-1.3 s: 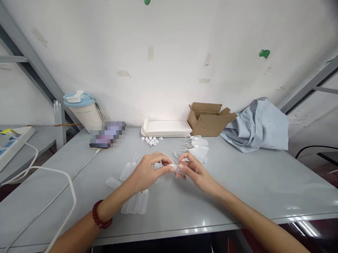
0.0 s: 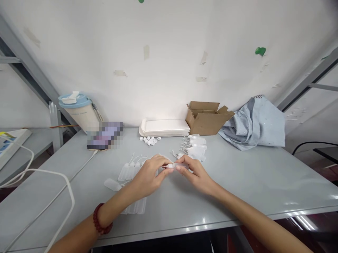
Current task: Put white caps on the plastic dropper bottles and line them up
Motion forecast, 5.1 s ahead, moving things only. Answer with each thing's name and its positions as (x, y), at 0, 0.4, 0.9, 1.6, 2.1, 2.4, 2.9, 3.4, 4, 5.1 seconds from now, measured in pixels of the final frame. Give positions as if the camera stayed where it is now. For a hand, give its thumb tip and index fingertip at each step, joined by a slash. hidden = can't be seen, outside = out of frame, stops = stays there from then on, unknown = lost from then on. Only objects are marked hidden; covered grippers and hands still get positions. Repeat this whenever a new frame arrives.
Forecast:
left hand: (171, 167)/(172, 172) (171, 162)/(170, 174) (171, 169)/(173, 171) (172, 169)/(167, 180) (173, 166)/(169, 180) (172, 168)/(168, 179) (173, 167)/(169, 179) (174, 167)/(170, 183) (177, 171)/(170, 185) (177, 175)/(169, 186)
right hand: (176, 166)/(176, 169) (176, 165)/(175, 169) (178, 162)/(180, 169) (176, 164)/(178, 171) (177, 162)/(179, 171) (176, 164)/(175, 169) (176, 163)/(180, 170) (177, 167)/(173, 173) (179, 162)/(180, 173) (178, 166)/(183, 174)

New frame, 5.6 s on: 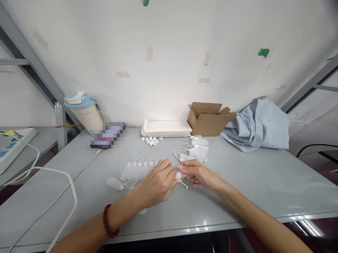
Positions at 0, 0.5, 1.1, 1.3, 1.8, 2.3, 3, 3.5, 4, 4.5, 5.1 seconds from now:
translucent dropper bottle with white cap: (183, 174) (197, 150) (202, 148) (202, 149) (200, 150) stops
translucent dropper bottle: hidden (157, 172) (157, 172) (157, 172) (157, 172) (157, 172) (157, 173) (158, 173) (164, 172) (167, 172) (171, 168)
small white cap: hidden hidden hidden hidden (147, 145) (154, 152) (162, 156) (163, 156) (162, 155) (162, 156) (158, 151)
left hand: (178, 178)/(173, 183) (161, 157)/(164, 159) (150, 145)/(152, 144) (151, 144)/(153, 143) (147, 146)/(149, 147) (155, 152)/(154, 153) (161, 157)/(162, 157) (162, 158)/(163, 159) (161, 157)/(162, 157) (161, 157)/(162, 157) (161, 151)/(161, 151)
right hand: (178, 167)/(192, 172) (192, 147)/(191, 153) (198, 145)/(199, 145) (198, 147)/(199, 147) (196, 146)/(196, 144) (169, 180)/(164, 173) (161, 190)/(156, 174) (162, 188)/(159, 176) (162, 183)/(163, 178) (165, 179)/(166, 176) (171, 173)/(171, 173)

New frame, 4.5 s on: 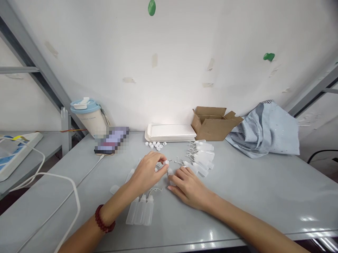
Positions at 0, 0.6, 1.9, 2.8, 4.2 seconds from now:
translucent dropper bottle: (172, 179) (175, 175) (178, 171) (179, 171) (180, 175)
small white cap: (166, 162) (163, 157) (171, 165) (173, 168) (175, 172)
left hand: (166, 164)/(167, 164) (166, 157)/(166, 157) (173, 163)/(172, 164) (176, 167)/(174, 169) (175, 168)/(175, 176)
right hand: (170, 187)/(171, 183) (176, 180)/(175, 180) (182, 174)/(179, 173) (180, 174)/(175, 168) (183, 171)/(180, 171)

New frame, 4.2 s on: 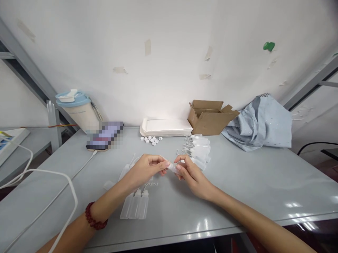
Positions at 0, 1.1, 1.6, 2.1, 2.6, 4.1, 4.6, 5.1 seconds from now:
translucent dropper bottle: (175, 169) (177, 168) (179, 165) (180, 165) (179, 167) (182, 164) (181, 169) (180, 172)
small white cap: (170, 166) (171, 166) (171, 164) (171, 164) (172, 165) (176, 163) (173, 168) (174, 172)
left hand: (170, 162)/(169, 170) (172, 161)/(169, 174) (171, 160)/(169, 171) (169, 156)/(173, 166) (173, 165)/(174, 168) (178, 170)/(179, 178) (175, 164)/(173, 181) (172, 174)/(168, 185)
right hand: (178, 165)/(175, 165) (179, 161)/(178, 164) (178, 167)/(176, 163) (180, 160)/(178, 167) (179, 158)/(184, 173) (182, 162)/(180, 167) (180, 173)/(177, 166) (181, 172)/(176, 175)

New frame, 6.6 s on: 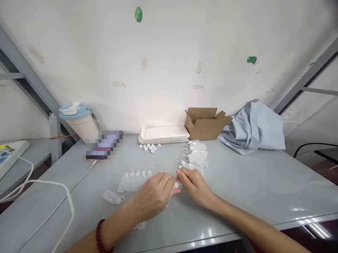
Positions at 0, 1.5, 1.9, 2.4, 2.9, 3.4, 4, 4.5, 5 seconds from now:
translucent dropper bottle: (181, 185) (183, 174) (184, 174) (184, 174) (184, 174) (184, 174) hidden hidden hidden
translucent dropper bottle: (142, 225) (142, 225) (140, 218) (141, 216) (148, 212) (158, 199) (178, 174) (174, 179) (173, 177)
small white cap: (176, 185) hidden (180, 168) (180, 168) (180, 168) (180, 168) hidden hidden hidden
small white cap: hidden (150, 155) (158, 163) (160, 166) (160, 165) (155, 157) (163, 178) (169, 176) (169, 174)
left hand: (178, 189)/(172, 192) (150, 155)/(151, 156) (157, 164)/(159, 163) (159, 166)/(160, 165) (159, 166)/(160, 165) (155, 159)/(156, 158) (165, 176)/(165, 179) (168, 171)/(167, 180) (170, 173)/(170, 179)
right hand: (177, 171)/(181, 185) (178, 175)/(178, 177) (156, 222)/(145, 211) (153, 237)/(142, 220) (153, 239)/(149, 220) (157, 215)/(161, 206) (176, 172)/(179, 171) (173, 178)/(174, 176) (175, 173)/(175, 173)

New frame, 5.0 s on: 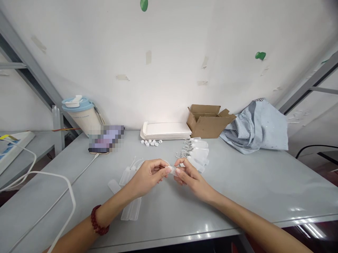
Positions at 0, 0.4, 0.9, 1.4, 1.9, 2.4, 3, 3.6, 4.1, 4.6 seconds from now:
left hand: (172, 168)/(171, 174) (171, 172)/(175, 171) (171, 171)/(174, 173) (172, 170)/(173, 177) (173, 171)/(173, 176) (171, 170)/(172, 173) (172, 174)/(172, 178) (174, 170)/(169, 183) (175, 169)/(170, 185) (174, 178)/(170, 185)
right hand: (177, 169)/(176, 169) (177, 166)/(176, 169) (177, 167)/(176, 169) (177, 168)/(176, 168) (178, 166)/(177, 167) (178, 165)/(177, 173) (181, 166)/(177, 173) (180, 167)/(176, 172) (180, 171)/(176, 174) (178, 166)/(184, 177)

